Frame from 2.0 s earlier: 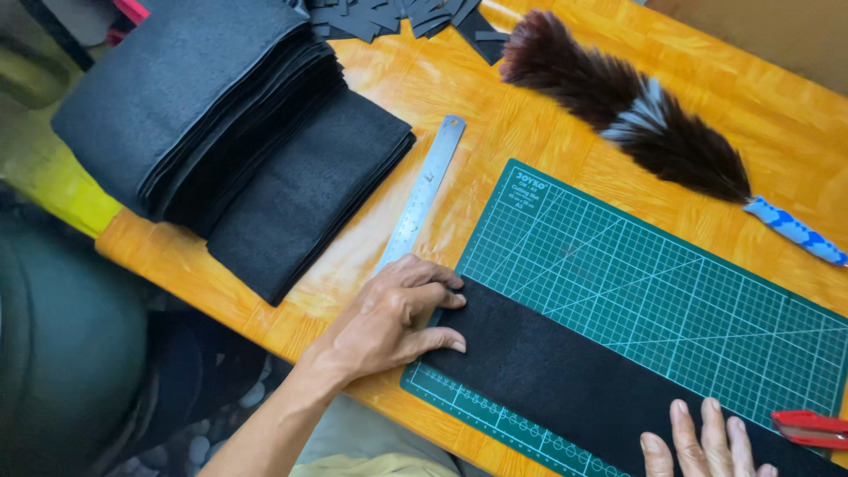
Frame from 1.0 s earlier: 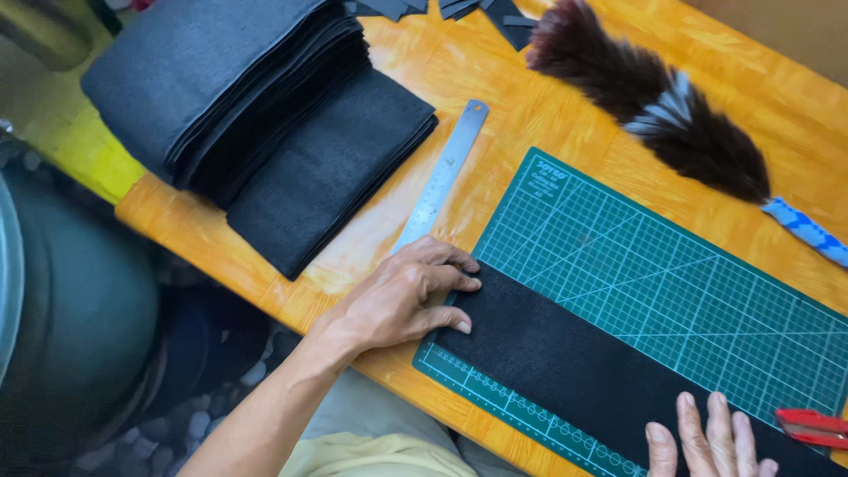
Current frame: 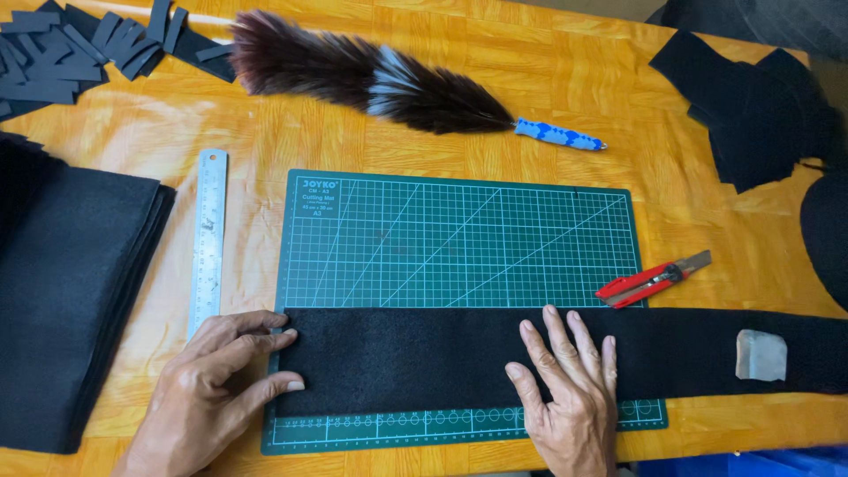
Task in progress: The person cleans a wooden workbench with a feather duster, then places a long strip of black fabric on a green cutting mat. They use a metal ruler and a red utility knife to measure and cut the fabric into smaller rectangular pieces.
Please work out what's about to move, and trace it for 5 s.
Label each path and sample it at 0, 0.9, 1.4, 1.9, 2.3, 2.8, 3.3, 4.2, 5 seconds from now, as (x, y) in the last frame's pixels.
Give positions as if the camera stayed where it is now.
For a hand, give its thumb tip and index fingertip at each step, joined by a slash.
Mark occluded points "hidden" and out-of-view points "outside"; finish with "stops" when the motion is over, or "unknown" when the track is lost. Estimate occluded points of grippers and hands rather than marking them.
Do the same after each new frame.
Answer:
left hand: (295, 386)/(295, 337) (482, 403)/(475, 337) (376, 382)/(358, 323) (369, 388)/(343, 330) (374, 386)/(350, 331) (344, 387)/(332, 333) (305, 367)/(325, 337) (296, 383)/(308, 362) (506, 399)/(521, 350)

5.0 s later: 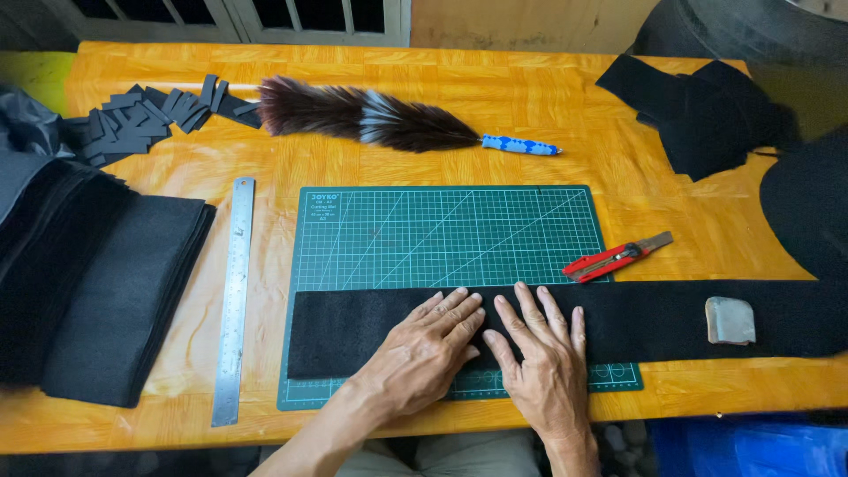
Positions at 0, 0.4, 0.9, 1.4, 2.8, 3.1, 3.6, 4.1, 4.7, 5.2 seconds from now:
metal ruler: (236, 289) (236, 289) (236, 289) (236, 289) (262, 297) (266, 284) (524, 277) (494, 309) (498, 309) (505, 311)
left hand: (478, 350)/(488, 309) (465, 352)/(477, 303) (476, 360)/(485, 310) (469, 360)/(474, 313) (478, 353)/(488, 308) (482, 353)/(490, 304) (482, 355)/(490, 306) (481, 349)/(498, 298) (503, 357)/(501, 300) (508, 357)/(506, 299)
right hand: (488, 338)/(496, 299) (482, 336)/(487, 297) (485, 317)/(494, 282) (297, 350)/(290, 320) (252, 229)/(266, 218) (262, 217)/(258, 213) (530, 193)/(523, 166) (525, 260)/(517, 244) (498, 343)/(500, 301) (494, 343)/(501, 302)

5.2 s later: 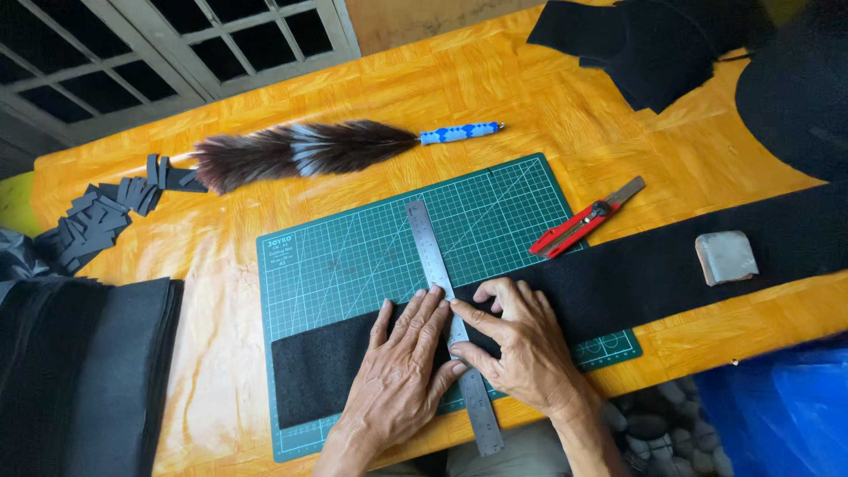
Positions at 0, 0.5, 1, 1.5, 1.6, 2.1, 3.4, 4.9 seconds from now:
right hand: (453, 349)/(450, 306) (452, 347)/(451, 306) (451, 347)/(448, 306) (467, 328)/(461, 292) (488, 310)/(472, 286) (525, 309)/(513, 298) (462, 369)/(457, 341) (464, 370)/(458, 343)

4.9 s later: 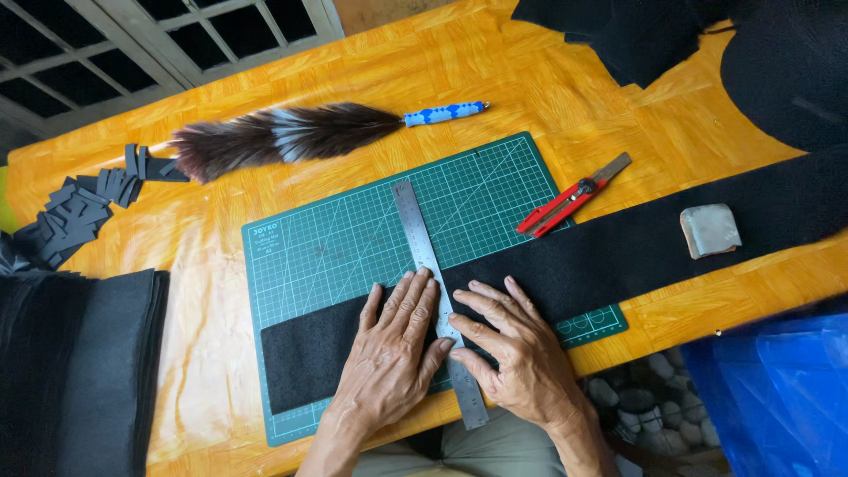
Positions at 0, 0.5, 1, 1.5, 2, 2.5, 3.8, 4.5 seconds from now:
right hand: (453, 347)/(446, 320) (453, 347)/(446, 320) (452, 348)/(446, 320) (482, 329)/(455, 308) (475, 334)/(455, 306) (479, 329)/(458, 303) (461, 428)/(483, 348) (465, 431)/(468, 383)

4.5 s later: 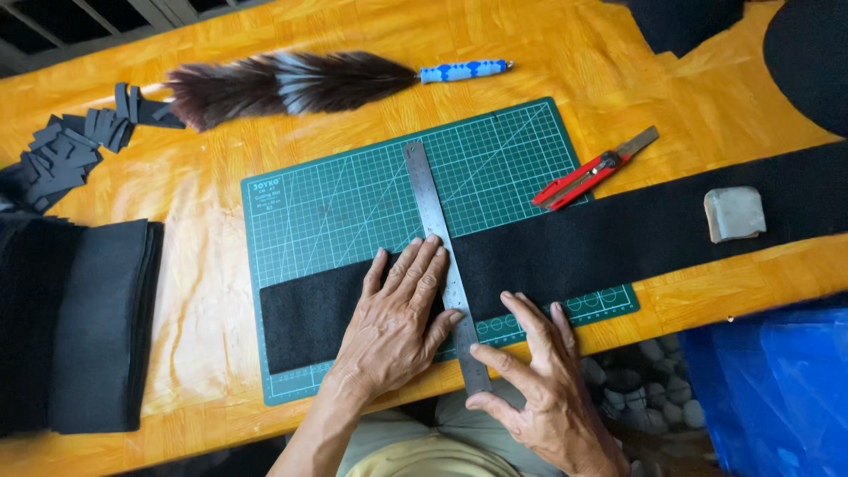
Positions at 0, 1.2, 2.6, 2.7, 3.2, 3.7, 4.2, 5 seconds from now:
metal ruler: (448, 262) (449, 261) (443, 264) (443, 263) (447, 262) (445, 257) (461, 237) (464, 242)
left hand: (458, 314)/(446, 251) (458, 312)/(446, 249) (457, 325)/(435, 250) (457, 325)/(436, 250) (460, 317)/(441, 245) (383, 339)/(369, 286) (244, 359)/(247, 324) (260, 335)/(255, 319)
right hand: (467, 401)/(474, 354) (467, 399)/(473, 352) (456, 308)/(439, 265) (456, 307)/(440, 250) (455, 304)/(439, 230) (451, 310)/(437, 240) (474, 299)/(458, 230) (478, 301)/(459, 233)

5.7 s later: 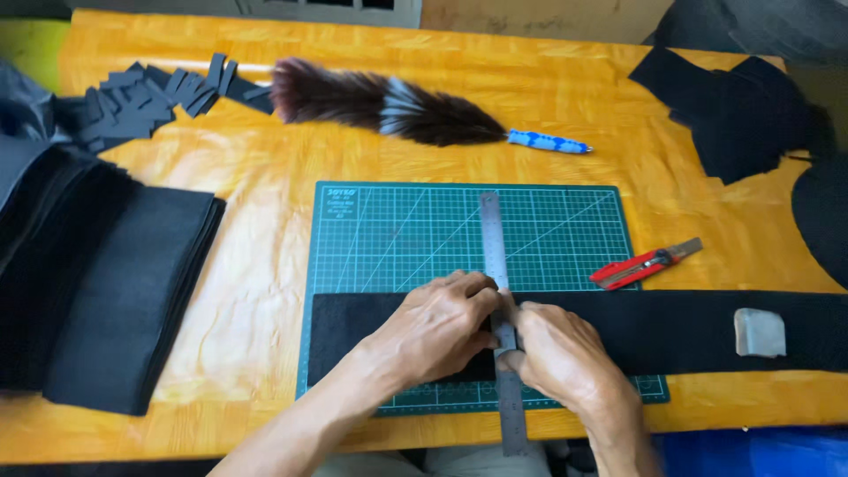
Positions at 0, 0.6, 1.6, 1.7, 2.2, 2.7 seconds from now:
left hand: (486, 336)/(489, 310) (493, 350)/(502, 285) (507, 357)/(499, 291) (510, 357)/(498, 293) (509, 363)/(494, 299) (510, 363)/(496, 302)
right hand: (506, 361)/(510, 324) (509, 363)/(501, 311) (514, 455)/(538, 427) (502, 454)/(527, 426) (489, 468)/(523, 420) (505, 468)/(537, 390)

